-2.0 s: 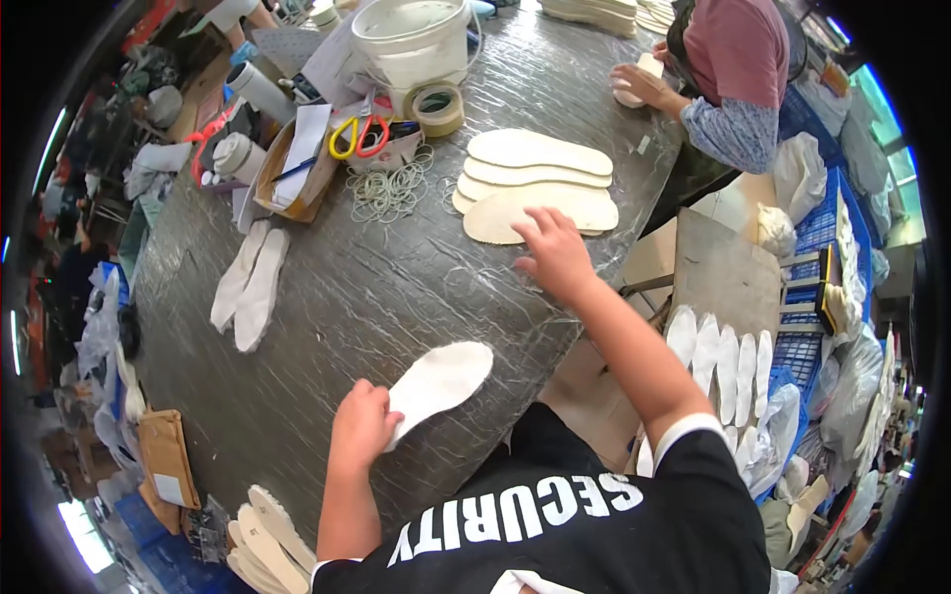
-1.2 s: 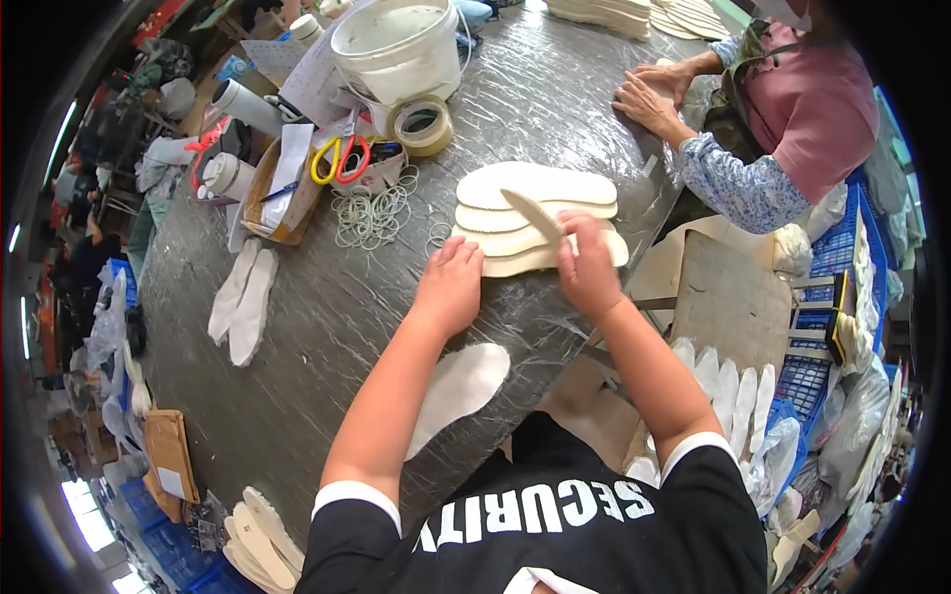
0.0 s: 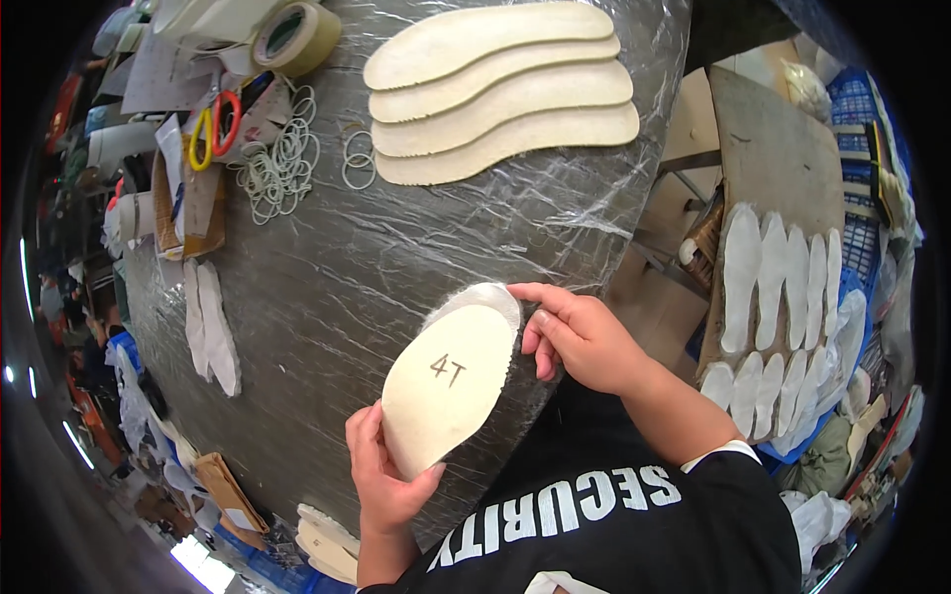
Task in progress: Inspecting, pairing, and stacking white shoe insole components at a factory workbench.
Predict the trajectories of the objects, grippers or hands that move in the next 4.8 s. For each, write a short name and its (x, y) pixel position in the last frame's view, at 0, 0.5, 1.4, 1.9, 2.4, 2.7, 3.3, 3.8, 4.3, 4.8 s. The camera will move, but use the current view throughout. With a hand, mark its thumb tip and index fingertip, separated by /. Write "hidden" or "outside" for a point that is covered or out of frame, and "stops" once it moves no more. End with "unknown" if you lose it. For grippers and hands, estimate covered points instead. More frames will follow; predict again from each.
white fleece insole liner: (478, 301) (495, 326) (500, 337) (501, 337) (456, 373) (432, 393) (430, 399) (426, 398) stops
cream insole marked 4T: (441, 389) (440, 374) (442, 368) (444, 365) (467, 355) (462, 399) (454, 416) (460, 394) stops
left hand: (440, 465)/(384, 400) (433, 446)/(385, 392) (428, 437)/(388, 382) (432, 431)/(393, 376) (464, 434)/(410, 372) (417, 461)/(395, 425) (417, 425)/(432, 420) (422, 418)/(433, 418) (418, 425)/(423, 426) (419, 425)/(425, 428)
right hand: (537, 318)/(508, 294) (532, 326)/(500, 302) (531, 327)/(496, 302) (532, 327)/(498, 300) (484, 425)/(417, 365) (491, 422)/(404, 390) (430, 428)/(425, 415) (432, 400)/(428, 391) (434, 393)/(431, 386) unknown

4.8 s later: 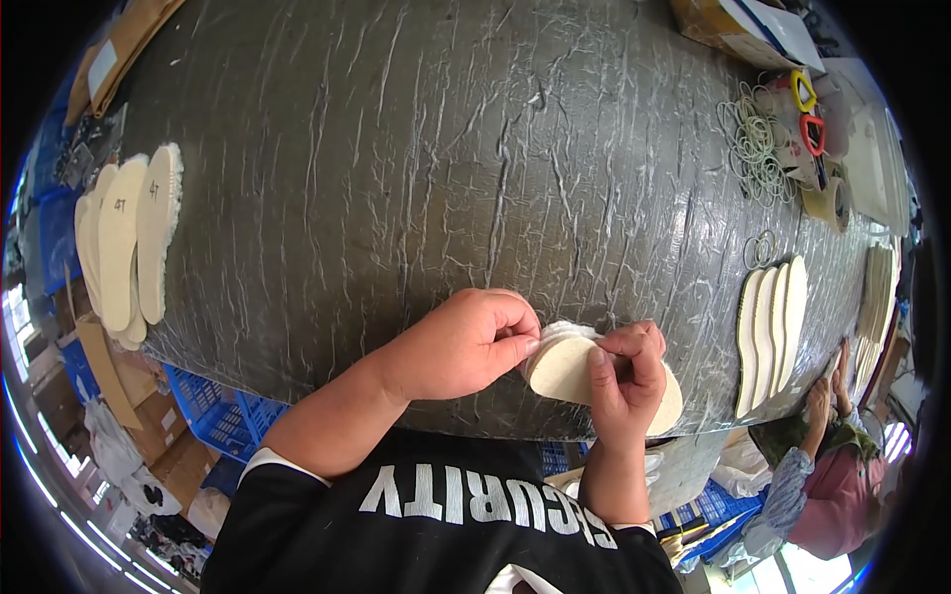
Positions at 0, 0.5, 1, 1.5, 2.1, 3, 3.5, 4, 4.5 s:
white fleece insole liner: (565, 331) (564, 331) (596, 330) (584, 347) (623, 350) (617, 332) (612, 346) (545, 342) (170, 193)
cream insole marked 4T: (591, 375) (593, 377) (603, 359) (591, 369) (641, 341) hidden hidden hidden (142, 189)
left hand: (527, 343)/(525, 351) (519, 354)/(518, 352) (526, 389)/(552, 347) (523, 398)/(558, 348) (576, 367)/(607, 302) (557, 361)/(607, 273) (573, 349)/(589, 304) (502, 382)/(505, 341) (162, 272)/(146, 249)

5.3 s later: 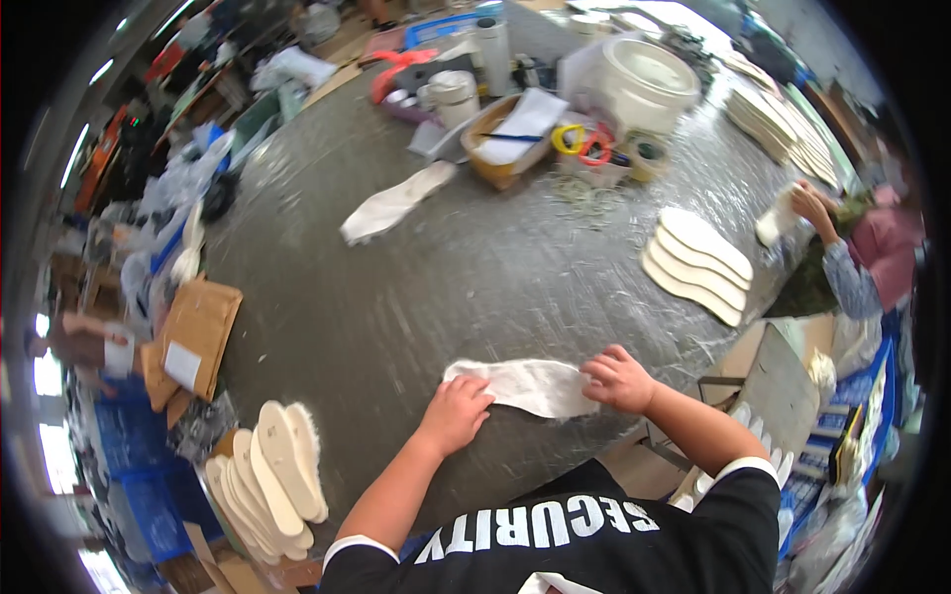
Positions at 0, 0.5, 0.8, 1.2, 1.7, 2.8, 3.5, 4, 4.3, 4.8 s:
white fleece insole liner: (528, 386) (545, 386) (563, 382) (591, 374) (632, 362) (565, 355) (562, 352) (544, 363) (544, 354) (529, 373)
cream insole marked 4T: (707, 241) (699, 237) (683, 240) (805, 197) (699, 285) (541, 379) (539, 381) (538, 381) (548, 380) (543, 404)
left hand: (481, 415)/(485, 400) (517, 404)/(502, 399) (645, 282)/(652, 256) (653, 257)/(647, 253) (652, 351)/(646, 293) (512, 438)/(484, 382) (504, 440)/(485, 381) (510, 441)/(490, 381) (525, 444)/(506, 383) (495, 438)/(485, 429)
right hand: (593, 388)/(586, 388) (671, 258)/(680, 244) (657, 237)/(655, 228) (819, 213)/(820, 215) (705, 323)/(708, 317) (582, 386)/(561, 360) (581, 384)/(560, 360) (581, 385)/(569, 357) (576, 370)/(578, 346) (601, 369)/(601, 352)

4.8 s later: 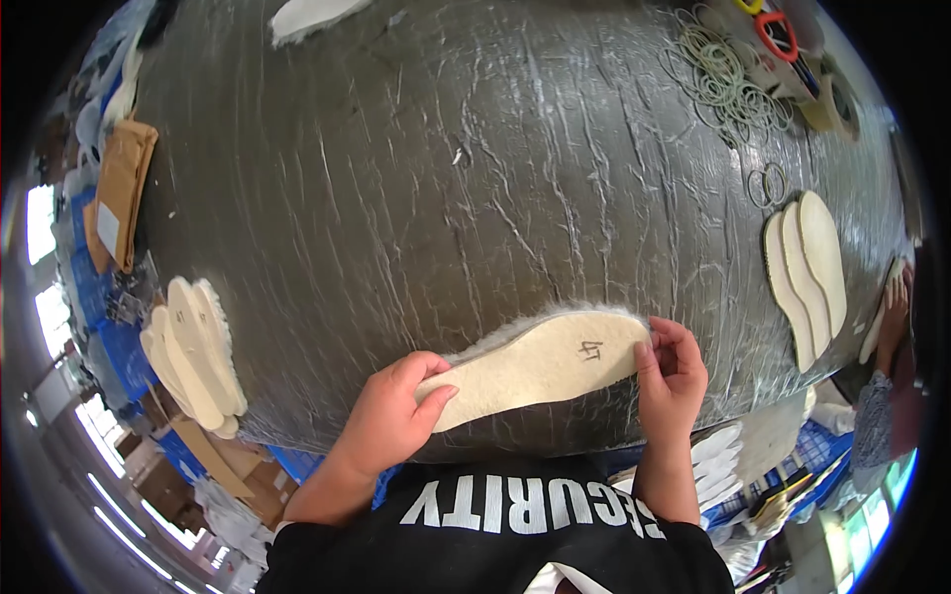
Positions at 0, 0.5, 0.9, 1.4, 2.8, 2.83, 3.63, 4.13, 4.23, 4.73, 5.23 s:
white fleece insole liner: (532, 321) (457, 346) (436, 363) (428, 369) (445, 366) (447, 364) (499, 347) (483, 386) (489, 388) (537, 414) (581, 437)
cream insole marked 4T: (535, 365) (533, 363) (506, 382) (520, 373) (515, 374) (515, 373) (531, 371) (529, 393) (545, 391) (562, 388) (588, 402)
left hand: (449, 392)/(440, 371) (415, 379)/(417, 355) (427, 362)/(439, 360) (444, 362)/(448, 364) (459, 407)/(440, 384) (455, 406)/(437, 385) (478, 389)/(472, 375) (486, 405)/(480, 403) (490, 408)/(483, 403) (522, 439)/(504, 407) (503, 419)/(507, 389)
right hand: (635, 349)/(648, 325) (463, 406)/(443, 370) (486, 389)/(487, 374) (500, 370)/(502, 355) (497, 382)/(492, 366) (501, 382)/(497, 364) (532, 387)/(533, 372) (511, 360)/(505, 336) (518, 370)/(516, 354) (566, 397)/(546, 372) (561, 390)/(548, 357)

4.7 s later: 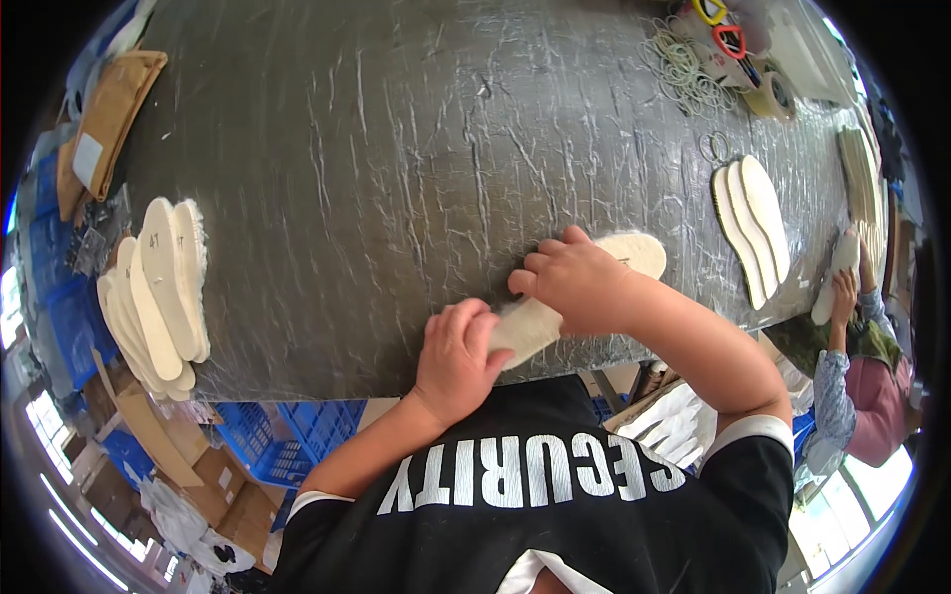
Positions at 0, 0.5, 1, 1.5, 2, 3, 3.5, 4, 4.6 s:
white fleece insole liner: (533, 320) (570, 342) (537, 304) (573, 318) (575, 337) (575, 326) (556, 312) (551, 311) (560, 313)
cream insole marked 4T: (550, 309) (576, 319) (538, 286) (551, 276) (551, 300) (542, 271) (545, 273) (556, 279) (536, 272)
left hand: (511, 365)/(498, 324) (497, 338)/(505, 299) (496, 316)/(495, 282) (524, 296)/(539, 285) (529, 319)/(540, 320) (546, 322)/(547, 309) (502, 296)/(500, 277) (515, 268)/(511, 257) (521, 285)/(519, 277)
right hand: (552, 320)/(533, 296) (552, 305)/(535, 281) (590, 325)/(560, 290) (571, 301)/(546, 284) (539, 309)/(549, 310) (571, 304)/(551, 265) (582, 336)/(576, 292) (584, 331)/(576, 301) (591, 329)/(594, 294)

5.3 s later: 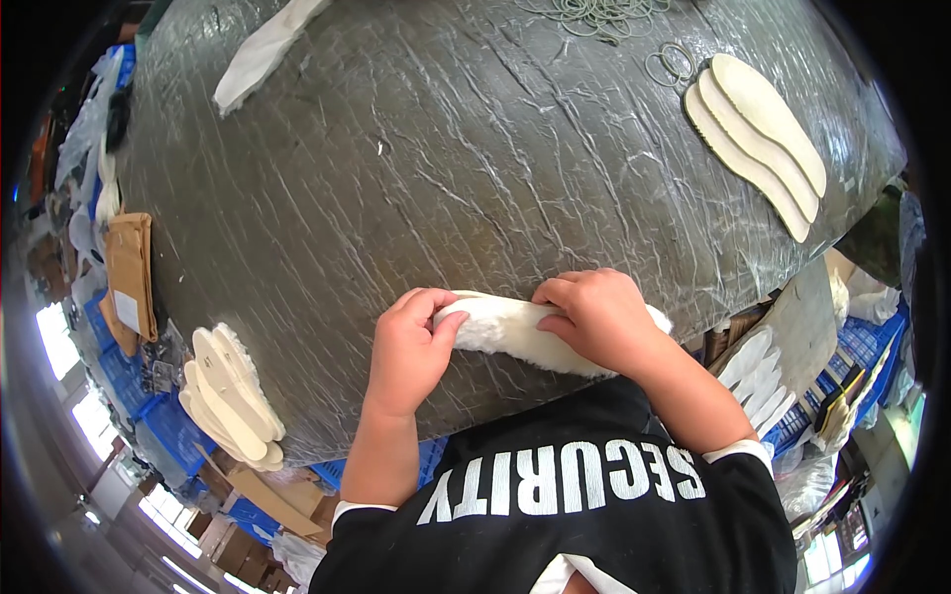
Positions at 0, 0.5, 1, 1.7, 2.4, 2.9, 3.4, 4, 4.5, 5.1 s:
white fleece insole liner: (528, 334) (533, 333) (537, 334) (539, 352) (535, 310) (499, 278) (511, 259) hidden hidden hidden
cream insole marked 4T: (490, 296) (468, 298) hidden hidden (515, 380) (472, 344) (470, 339) (248, 376) (235, 416) hidden
cream insole: (771, 117) (771, 117) (771, 117) (771, 117) (771, 117) (771, 117) (771, 117) (771, 117) (771, 117) (729, 146)
left hand: (459, 317)/(453, 304) (449, 318)/(442, 301) (453, 319)/(452, 317) (476, 362)/(459, 324) (453, 360)/(443, 344) (454, 344)/(419, 314) (517, 331)/(503, 270) (260, 421)/(243, 418) (484, 259)/(481, 225) (679, 234)/(691, 223)

